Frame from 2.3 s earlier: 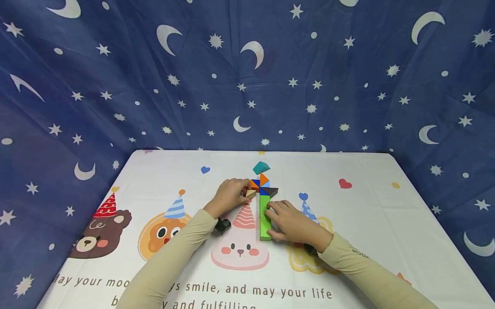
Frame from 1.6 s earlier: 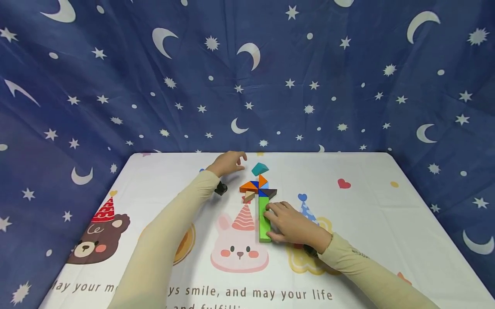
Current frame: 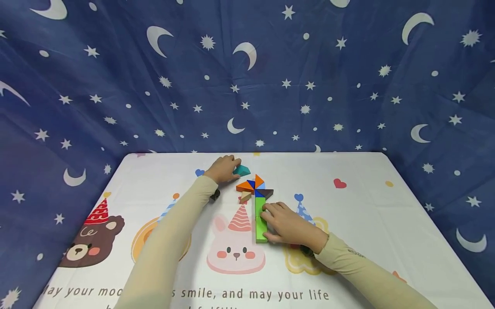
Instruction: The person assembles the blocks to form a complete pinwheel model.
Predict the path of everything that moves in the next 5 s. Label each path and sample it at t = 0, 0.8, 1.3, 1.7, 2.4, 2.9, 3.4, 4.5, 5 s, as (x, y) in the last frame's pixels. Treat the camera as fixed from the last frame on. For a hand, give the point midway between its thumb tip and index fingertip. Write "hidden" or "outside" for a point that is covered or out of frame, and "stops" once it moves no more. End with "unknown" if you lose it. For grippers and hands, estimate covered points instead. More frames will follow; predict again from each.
teal block: (242, 171) (225, 187) (224, 200) (231, 212) (240, 214) (249, 203) (249, 199) stops
left hand: (239, 172) (221, 186) (221, 200) (227, 212) (235, 217) (246, 204) (244, 201) (247, 198) (236, 194)

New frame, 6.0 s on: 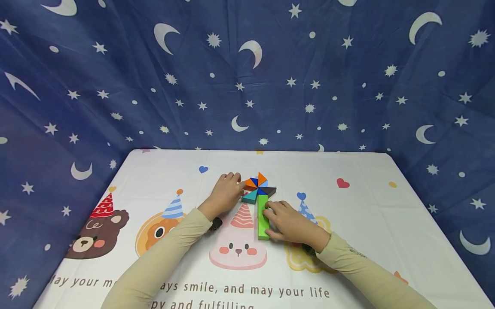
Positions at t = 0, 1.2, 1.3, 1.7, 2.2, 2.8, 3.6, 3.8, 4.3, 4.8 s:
teal block: (250, 197) (248, 199) (248, 200) (245, 207) (246, 205) (254, 200) stops
small natural wood triangle block: (247, 191) hidden hidden (240, 191) hidden hidden (236, 191) (238, 193) (247, 191) (251, 190)
left hand: (243, 190) (249, 198) (249, 199) (242, 206) (245, 200) (250, 198) (235, 192) (233, 196) (242, 196) (244, 193)

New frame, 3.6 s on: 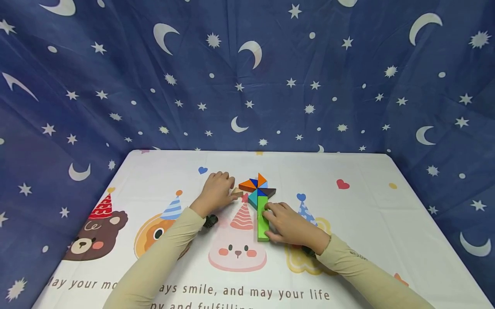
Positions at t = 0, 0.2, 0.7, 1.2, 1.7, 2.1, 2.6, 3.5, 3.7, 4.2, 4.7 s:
small natural wood triangle block: (236, 192) (237, 194) (247, 192) (251, 191) stops
left hand: (235, 193) (233, 197) (242, 197) (244, 194) (238, 186) (239, 187) (244, 184) (247, 185) (248, 187) (249, 189) (249, 191)

